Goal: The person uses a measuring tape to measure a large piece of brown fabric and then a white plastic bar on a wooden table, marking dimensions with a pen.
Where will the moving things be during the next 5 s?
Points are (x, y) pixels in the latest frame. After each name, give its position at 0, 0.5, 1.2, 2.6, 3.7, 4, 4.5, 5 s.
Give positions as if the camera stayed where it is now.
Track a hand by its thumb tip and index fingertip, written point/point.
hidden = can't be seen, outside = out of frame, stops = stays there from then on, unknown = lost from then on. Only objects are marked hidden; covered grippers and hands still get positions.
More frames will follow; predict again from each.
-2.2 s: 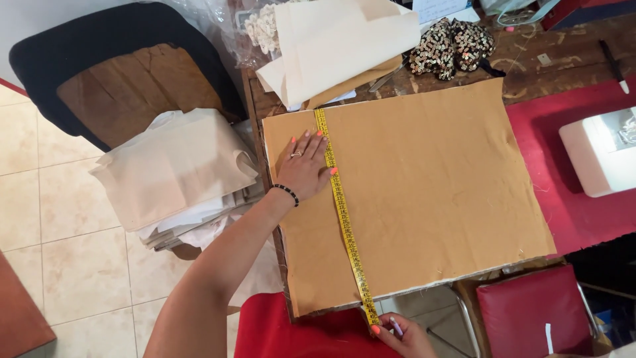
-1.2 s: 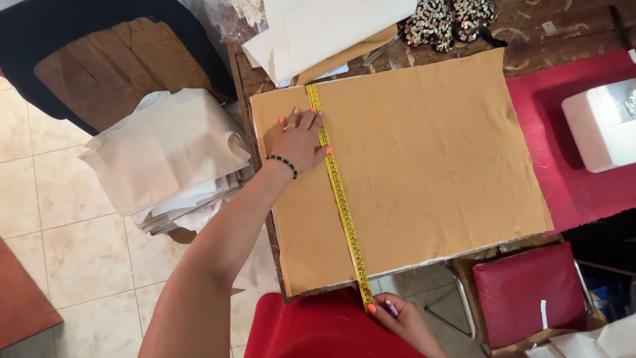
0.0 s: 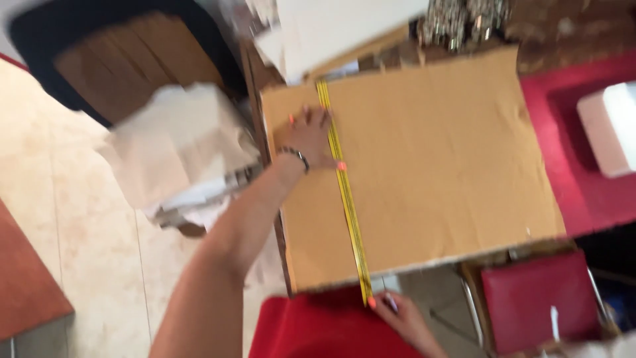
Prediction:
yellow measuring tape: (346, 195) (347, 197) (345, 192) (345, 179) (342, 168) (342, 169) (346, 184) (346, 176)
lilac pen: (391, 302) (391, 300) hidden (410, 102) (352, 81) (352, 82) (404, 125) (411, 259)
left hand: (343, 168)/(329, 110) (344, 169)/(329, 111) (346, 178)/(333, 121) (344, 167)/(330, 110) (345, 156)/(328, 104) (345, 155)/(328, 104) (345, 161)/(331, 112) (349, 162)/(321, 133)
right hand: (372, 301)/(372, 308) (370, 302)/(374, 309) (374, 310)/(378, 318) (379, 91)/(371, 93) (333, 81)/(333, 82) (332, 81)/(332, 82) (381, 118)/(380, 116) (386, 258)/(382, 254)

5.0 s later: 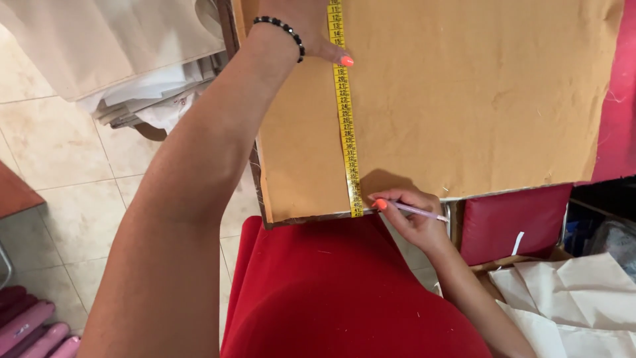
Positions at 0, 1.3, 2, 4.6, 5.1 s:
yellow measuring tape: (343, 89) (344, 93) (342, 103) hidden hidden
lilac pen: (410, 209) (403, 215) (373, 231) hidden hidden
left hand: (349, 70)/(314, 19) (349, 74)/(314, 9) (350, 65)/outside unknown
right hand: (380, 204)/(376, 198) (371, 212)/(369, 209) (348, 233)/(352, 227) unknown

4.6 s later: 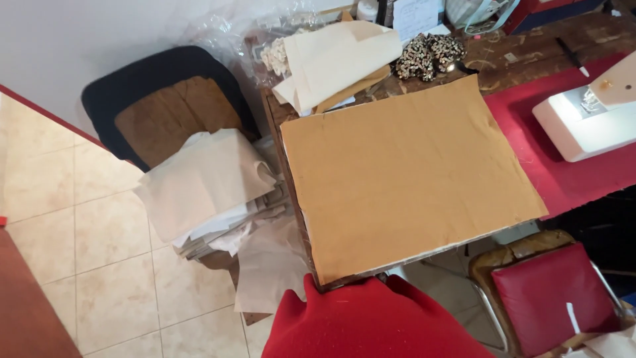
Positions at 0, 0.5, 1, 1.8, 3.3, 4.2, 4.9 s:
lilac pen: hidden hidden (508, 211) (366, 87) hidden (591, 211) (570, 210)
large brown fabric piece: (407, 179) (407, 179) (407, 179) (407, 179) (407, 179) (397, 185) (396, 190)
folded cream fabric: (338, 60) (338, 60) (338, 60) (347, 61) (353, 23) stops
long white bar: hidden hidden hidden hidden hidden (585, 246) (561, 228)

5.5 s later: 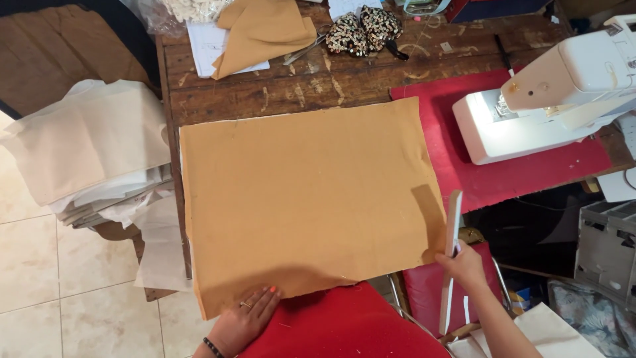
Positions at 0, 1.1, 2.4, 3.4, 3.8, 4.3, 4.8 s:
lilac pen: (456, 249) (391, 137) (401, 128) (403, 128) (406, 133) (402, 93) (345, 101)
large brown fabric piece: (313, 204) (313, 174) stops
long white bar: (450, 263) (306, 152) (305, 137) (305, 136) (299, 140) (298, 123) (297, 122)
left hand: (261, 307)/(278, 294) (225, 161)/(219, 156) (268, 148)/(265, 130) (280, 135)/(285, 123) (281, 137)/(286, 126) (285, 138)/(286, 123) (288, 138)/(289, 122)
right hand: (438, 256)/(446, 253) (391, 146)/(380, 124) (385, 136)/(384, 115) (387, 136)/(385, 114) (389, 139)/(388, 120) (409, 73)/(399, 102) (339, 101)/(336, 108)

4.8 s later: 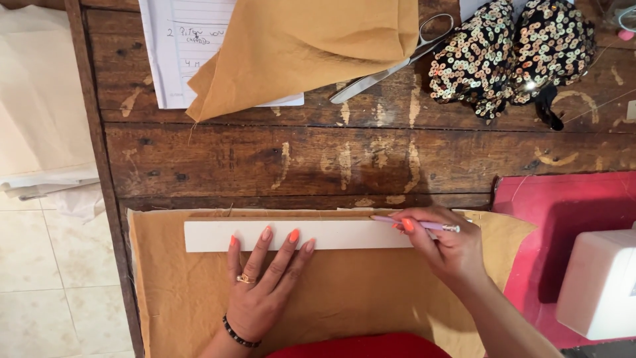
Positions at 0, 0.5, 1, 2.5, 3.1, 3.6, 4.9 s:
lilac pen: (417, 223) (427, 221) (488, 215) (335, 213) (377, 213) (403, 211) (396, 268)
long white bar: (326, 234) (325, 233) (323, 236) (329, 234) (326, 236) (329, 235) (187, 261)
left hand: (304, 253)/(312, 243) (304, 254)/(312, 243) (301, 255)/(310, 243) (297, 258)/(307, 242) (299, 256)/(308, 242) (304, 255)/(311, 247) (123, 276)/(107, 259)
right hand: (408, 221)/(397, 221) (409, 219)/(405, 218) (469, 215)/(460, 214) (344, 214)/(338, 211) (390, 210)/(385, 210) (420, 210)/(415, 208) (359, 280)/(382, 252)

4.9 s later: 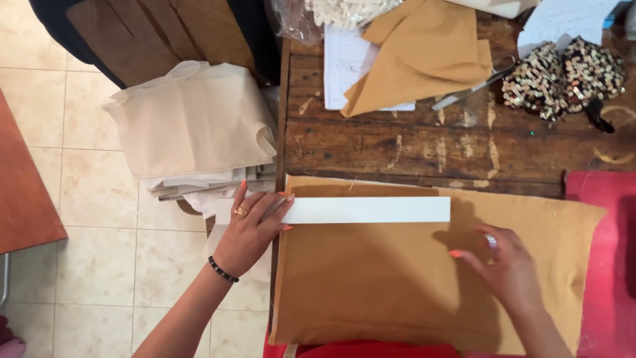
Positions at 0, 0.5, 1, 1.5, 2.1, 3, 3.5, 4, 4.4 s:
lilac pen: (491, 242) (460, 221) (463, 223) (464, 223) (466, 223) (326, 175) (334, 174) (363, 177) (383, 174)
long white bar: (338, 210) (331, 204) (331, 206) (331, 205) (334, 209) (333, 196) (333, 195) (332, 197) (328, 198)
left hand: (290, 219)/(291, 199) (287, 203)/(289, 182) (285, 199)/(290, 181) (286, 200)/(290, 181) (344, 236)/(337, 200) stops
right hand: (456, 255)/(476, 230) (433, 228)/(444, 197) (435, 231)/(445, 203) (436, 231)/(447, 202) (438, 232)/(448, 202) (327, 172)/(317, 177) (331, 174)/(323, 174) (358, 173)/(352, 177) (376, 171)/(370, 183)

